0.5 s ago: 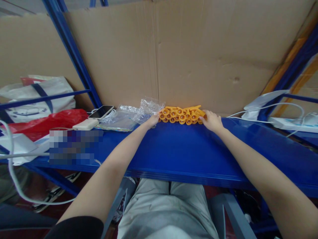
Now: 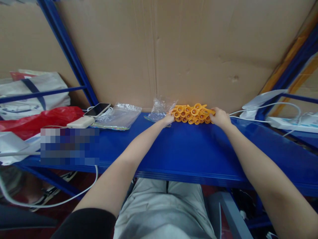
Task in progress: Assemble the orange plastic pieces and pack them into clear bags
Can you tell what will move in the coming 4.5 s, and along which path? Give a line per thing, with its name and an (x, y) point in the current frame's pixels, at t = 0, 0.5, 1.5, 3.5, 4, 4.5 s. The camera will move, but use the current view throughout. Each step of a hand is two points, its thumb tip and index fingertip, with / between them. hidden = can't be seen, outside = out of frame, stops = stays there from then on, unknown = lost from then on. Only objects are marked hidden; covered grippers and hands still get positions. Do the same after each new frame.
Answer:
clear plastic bag with printed header: (158, 110) (169, 111) (154, 117) hidden (153, 117) (154, 117)
pile of orange plastic pieces: (192, 114) (201, 115) stops
orange plastic T-shaped piece: hidden hidden (199, 101) (158, 121) stops
right hand: (211, 114)/(210, 110) (219, 111)/(219, 109) (203, 104)/(203, 100) (160, 121)/(160, 121) stops

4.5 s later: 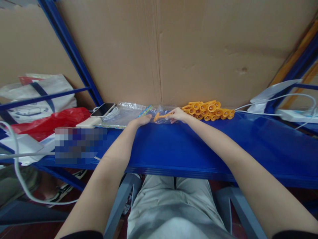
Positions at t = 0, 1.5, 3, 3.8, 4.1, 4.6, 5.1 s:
clear plastic bag with printed header: (159, 115) (163, 117) (165, 117) (164, 117) (163, 120) (162, 117) (160, 115)
orange plastic T-shaped piece: (163, 117) (167, 118) (159, 121) (156, 122) (153, 122) (152, 121) (151, 119)
right hand: (163, 118)/(164, 117) (168, 118)/(168, 118) (167, 122)/(169, 123) (167, 119)/(166, 121) (187, 105)/(185, 108) (193, 108)/(193, 105) (196, 103)/(193, 97)

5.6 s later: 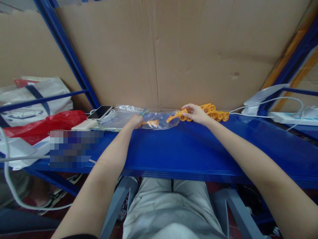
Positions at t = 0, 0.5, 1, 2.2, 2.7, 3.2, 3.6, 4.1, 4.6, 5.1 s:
orange plastic T-shaped piece: (177, 115) (171, 124) (168, 123) (158, 121) (158, 120) stops
orange plastic T-shaped piece: hidden hidden hidden hidden hidden hidden hidden hidden (191, 123) (181, 119)
left hand: (143, 120)/(145, 121) (146, 122)/(146, 123) (148, 120)/(148, 123) (151, 113)/(154, 112) (154, 114)/(155, 113) (157, 119)/(157, 116) stops
right hand: (181, 114)/(180, 110) (173, 125)/(173, 121) (168, 124)/(170, 121) (166, 126)/(160, 122) (162, 126)/(154, 120) (177, 110)/(175, 102) (189, 114)/(188, 112) (190, 110)/(188, 111) (188, 107)/(190, 108) (181, 114)/(180, 117)

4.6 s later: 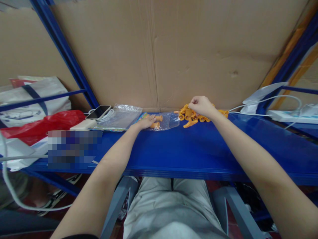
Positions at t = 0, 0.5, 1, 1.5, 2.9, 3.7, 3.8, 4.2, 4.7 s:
orange plastic T-shaped piece: (152, 125) (151, 125) (151, 125) (151, 125) hidden (151, 127) (151, 127) (156, 128) (158, 129)
orange plastic T-shaped piece: (157, 118) (156, 118) (156, 119) (156, 118) hidden (157, 119) (157, 119) (161, 121) (163, 121)
orange plastic T-shaped piece: (190, 121) (180, 118) (178, 123) (185, 122) (180, 118) (175, 117) (175, 117) (177, 118) (178, 118)
left hand: (155, 118)/(155, 116) (156, 118)/(156, 116) (156, 118)/(156, 116) (156, 119)/(156, 116) (167, 120)/(170, 122) (153, 115)/(154, 115) (153, 117)/(155, 120) (159, 118)/(160, 123) (160, 119)/(162, 122)
right hand: (188, 106)/(189, 107) (180, 113)/(179, 116) (184, 124)/(183, 124) (191, 125)/(190, 125) (186, 121)/(185, 121) (181, 119)/(180, 118) (181, 119)/(180, 118) (183, 120)/(182, 120) (183, 122)/(182, 121)

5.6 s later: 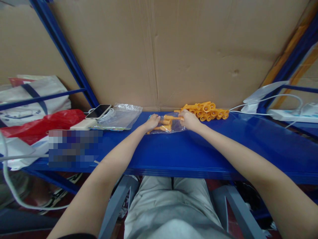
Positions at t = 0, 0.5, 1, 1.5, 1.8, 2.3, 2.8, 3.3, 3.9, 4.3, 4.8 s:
orange plastic T-shaped piece: (174, 118) (172, 118) (174, 120) (170, 118) (169, 118) (166, 118) stops
right hand: (182, 119)/(178, 118) (174, 116)/(178, 122) (177, 121)/(179, 120) (175, 124)/(176, 119) (178, 120)/(179, 120) (174, 121)/(174, 116) (172, 122)/(171, 119) (174, 120)/(177, 114) (167, 126)/(165, 127) (168, 129)/(163, 126) (175, 123)/(171, 120)

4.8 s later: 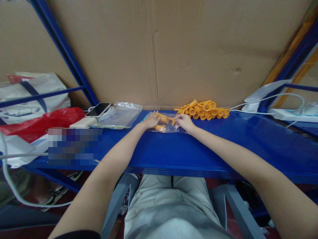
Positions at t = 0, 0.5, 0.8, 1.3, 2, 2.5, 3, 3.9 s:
orange plastic T-shaped piece: (167, 118) (166, 119) (165, 120) (165, 119) (162, 113) stops
orange plastic T-shaped piece: hidden hidden hidden hidden hidden (195, 100) (181, 118) (180, 116)
left hand: (160, 117)/(158, 112) (159, 116)/(158, 112) (160, 116)/(160, 117) (161, 118)/(159, 120) (160, 116)/(160, 116) (159, 118)/(161, 117) (158, 120)/(161, 120) (157, 122)/(161, 121)
right hand: (175, 121)/(172, 119) (176, 124)/(170, 118) (175, 124)/(169, 116) (186, 112)/(179, 113) (192, 112)/(191, 110) (191, 101)/(190, 92) (177, 121)/(178, 118) (183, 119)/(184, 116)

